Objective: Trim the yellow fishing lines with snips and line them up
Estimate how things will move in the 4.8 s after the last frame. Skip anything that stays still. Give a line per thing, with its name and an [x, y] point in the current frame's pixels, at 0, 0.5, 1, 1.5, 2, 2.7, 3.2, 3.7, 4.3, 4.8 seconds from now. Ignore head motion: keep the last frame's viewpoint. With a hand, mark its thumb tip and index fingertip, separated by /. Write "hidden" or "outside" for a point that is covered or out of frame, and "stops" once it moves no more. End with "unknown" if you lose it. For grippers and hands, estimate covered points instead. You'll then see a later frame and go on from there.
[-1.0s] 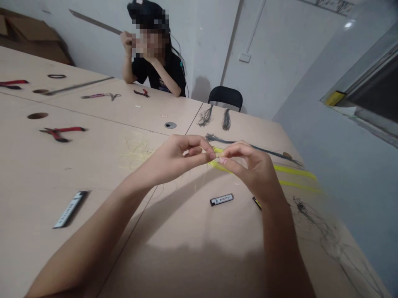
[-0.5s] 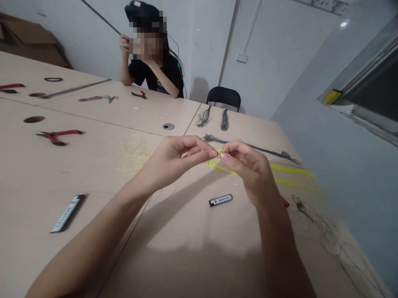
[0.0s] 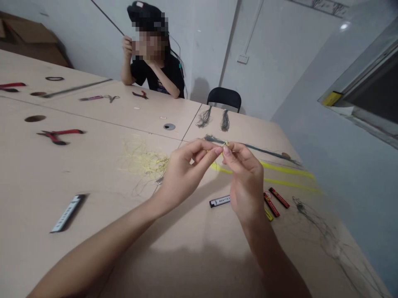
black and white lighter: [220, 201] [219, 201] [222, 174] [223, 181] [228, 177] [221, 174] [222, 178] [222, 178] [229, 175] [230, 174]
single yellow fishing line: [225, 146] [206, 164] [208, 165] [216, 170] [212, 168] [211, 169] [217, 171] stops
left hand: [220, 148]/[220, 156] [210, 160]/[208, 167] [212, 164]/[210, 171] [215, 172]/[213, 178] [212, 168]/[209, 174] [210, 167]/[208, 173] [215, 174]/[212, 180] [214, 174]/[211, 179] [211, 168]/[210, 172] [215, 172]/[214, 174]
right hand: [223, 148]/[223, 150] [218, 203]/[210, 195] [224, 165]/[216, 170] [227, 168]/[219, 182] [229, 172]/[221, 177] [223, 161]/[218, 173] [221, 166]/[220, 178] [223, 166]/[219, 177] [218, 170]/[218, 175] [220, 169]/[220, 174]

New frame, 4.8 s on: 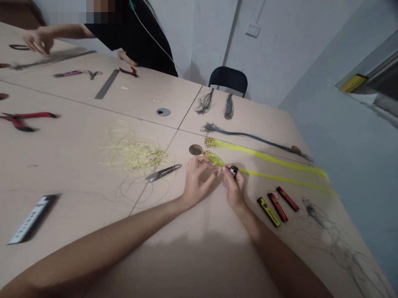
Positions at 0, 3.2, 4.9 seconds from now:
black and white lighter: [234, 172] [212, 205] [212, 206]
single yellow fishing line: [220, 169] [178, 194] [176, 195]
left hand: [215, 170]/[215, 172] [117, 210]/[143, 159] [116, 212]/[137, 154]
right hand: [222, 167]/[222, 172] [200, 203]/[198, 204] [199, 204]/[198, 205]

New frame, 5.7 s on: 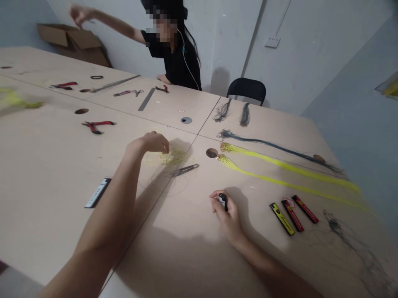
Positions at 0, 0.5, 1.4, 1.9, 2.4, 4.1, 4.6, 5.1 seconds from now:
black and white lighter: [223, 201] [223, 202] [224, 201] [223, 201] [208, 173] [247, 163] [328, 165] [359, 162]
single yellow fishing line: [194, 185] [194, 186] [195, 184] [195, 184] [187, 162] [204, 155] [246, 137] [257, 142]
right hand: [212, 198]/[211, 199] [213, 198]/[211, 200] [212, 198]/[212, 200] [213, 198]/[211, 200] [199, 171]/[198, 170] [223, 153]/[222, 155] [278, 139]/[271, 141] [297, 134]/[290, 138]

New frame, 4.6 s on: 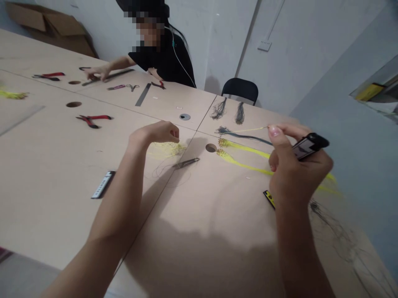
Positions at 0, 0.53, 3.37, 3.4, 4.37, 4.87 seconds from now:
black and white lighter: [308, 147] [328, 144] hidden hidden hidden [269, 181]
single yellow fishing line: [246, 131] [255, 135] [261, 182] [262, 182] [249, 187] [245, 178]
left hand: [180, 140]/[174, 141] [184, 148]/[184, 150] [208, 181]/[211, 181] [208, 180]/[209, 181] [168, 120]/[167, 121] [230, 138]/[231, 141]
right hand: [274, 129]/[268, 132] [288, 125]/[282, 129] unknown

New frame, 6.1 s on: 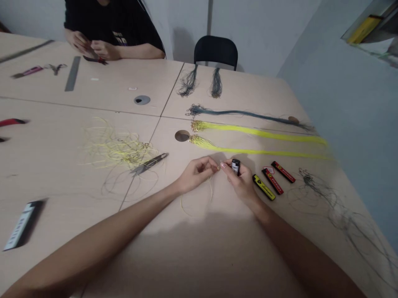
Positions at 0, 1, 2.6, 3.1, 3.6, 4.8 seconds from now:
black and white lighter: [236, 167] [237, 166] [183, 176] [187, 167] [165, 157] [213, 160]
single yellow fishing line: [213, 176] [212, 176] [185, 203] [188, 201] hidden [198, 182]
left hand: [218, 169]/[215, 171] [219, 166]/[214, 169] [210, 160]/[206, 162] [205, 154]/[204, 158] unknown
right hand: [221, 163]/[222, 168] [223, 162]/[223, 166] [169, 179]/[171, 179] [170, 166]/[175, 170] [151, 157]/[158, 160] [209, 146]/[210, 161]

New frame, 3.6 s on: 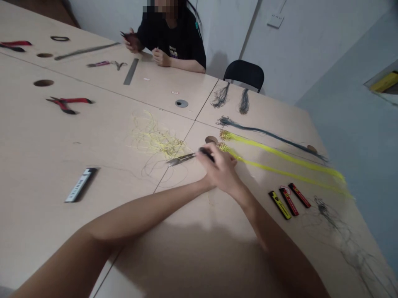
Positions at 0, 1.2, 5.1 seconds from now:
black and white lighter: [207, 155] [241, 166] hidden
right hand: [198, 152]/[199, 156] [241, 154]/[236, 168] unknown

